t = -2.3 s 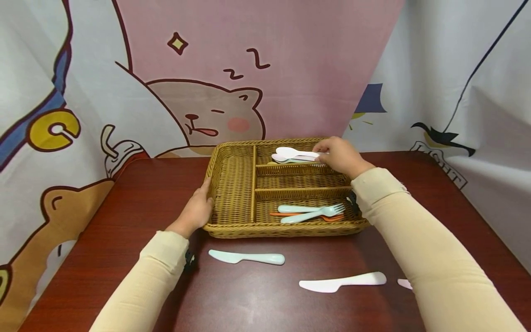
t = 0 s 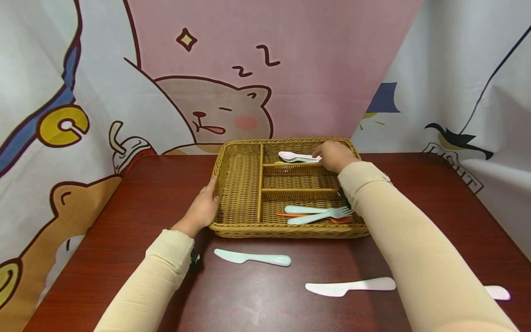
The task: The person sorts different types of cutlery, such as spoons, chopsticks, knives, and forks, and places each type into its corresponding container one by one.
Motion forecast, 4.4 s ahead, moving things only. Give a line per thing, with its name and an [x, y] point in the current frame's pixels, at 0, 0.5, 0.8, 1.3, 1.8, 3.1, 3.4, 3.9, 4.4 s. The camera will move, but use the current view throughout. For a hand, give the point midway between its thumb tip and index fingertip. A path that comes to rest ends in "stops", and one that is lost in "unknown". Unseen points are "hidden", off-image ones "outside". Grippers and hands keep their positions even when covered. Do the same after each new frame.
right hand: [323, 160] [321, 154] [319, 152] [311, 157] [299, 174] [270, 243] [266, 255] stops

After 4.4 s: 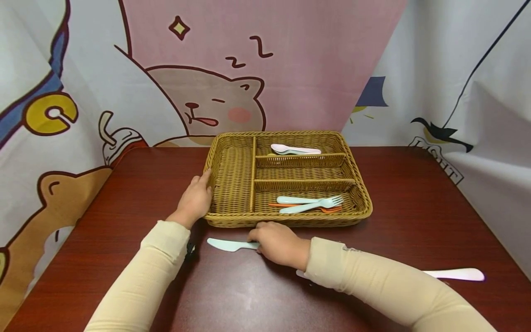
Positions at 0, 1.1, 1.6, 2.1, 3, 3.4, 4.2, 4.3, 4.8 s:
mint green plastic knife: [245, 245] [244, 251] [243, 249] [242, 238] [233, 196] [229, 180] [227, 165] [227, 165] [223, 169]
right hand: [260, 248] [263, 255] [262, 253] [263, 244] [246, 207] [238, 193] [231, 176] [231, 175] [225, 176]

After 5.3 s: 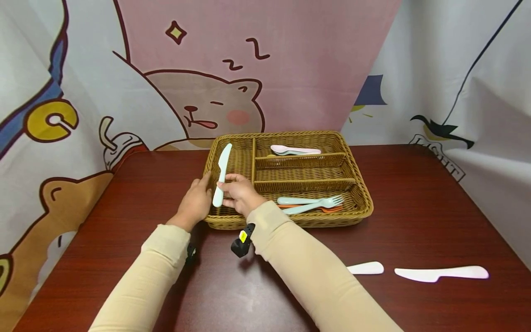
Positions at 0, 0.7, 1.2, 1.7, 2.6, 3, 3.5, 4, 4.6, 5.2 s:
mint green plastic knife: [222, 175] [220, 184] [220, 187] [217, 189] [223, 192] stops
right hand: [224, 181] [223, 189] [224, 190] [223, 192] [224, 187] [223, 179] [229, 174] [243, 172] [270, 187] [295, 218]

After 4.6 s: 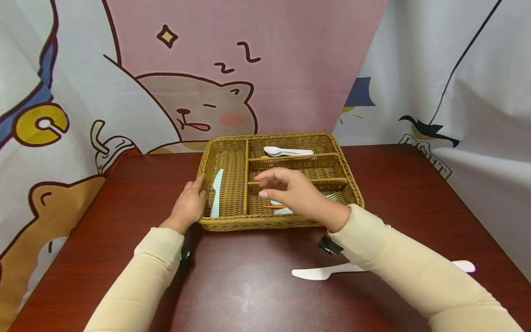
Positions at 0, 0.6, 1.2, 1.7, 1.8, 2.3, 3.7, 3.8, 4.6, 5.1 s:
white plastic knife: [334, 269] [334, 269] [334, 269] [334, 269] [334, 269] [334, 269] [332, 268] [331, 264] [308, 231] [283, 220]
right hand: [263, 188] [288, 218] [318, 240] [333, 253] [337, 256] [345, 266] [350, 272] [347, 269] [323, 237] [300, 229]

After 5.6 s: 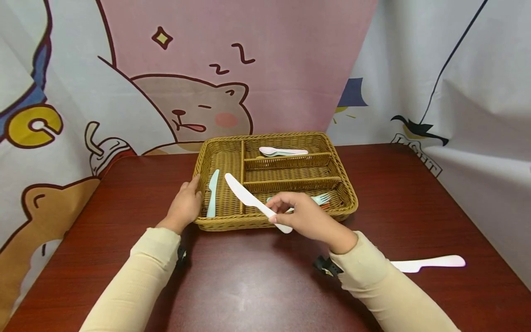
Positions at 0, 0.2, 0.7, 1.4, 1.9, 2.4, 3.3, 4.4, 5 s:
white plastic knife: [259, 205] [253, 199] [237, 187] [221, 174] [213, 173] [210, 176] [210, 184] [209, 192] [209, 193]
right hand: [273, 216] [265, 211] [245, 199] [226, 183] [216, 181] [213, 182] [213, 190] [213, 196] [214, 192]

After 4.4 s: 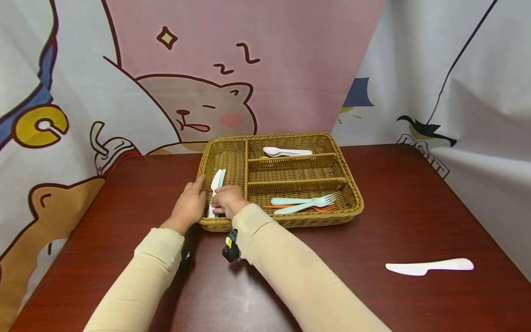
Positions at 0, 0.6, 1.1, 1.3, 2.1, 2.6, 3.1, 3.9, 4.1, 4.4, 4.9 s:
right hand: [217, 197] [218, 192] [217, 184] [223, 181] [249, 172] [280, 172] [323, 178] [384, 205] [397, 209] [413, 221] [432, 245]

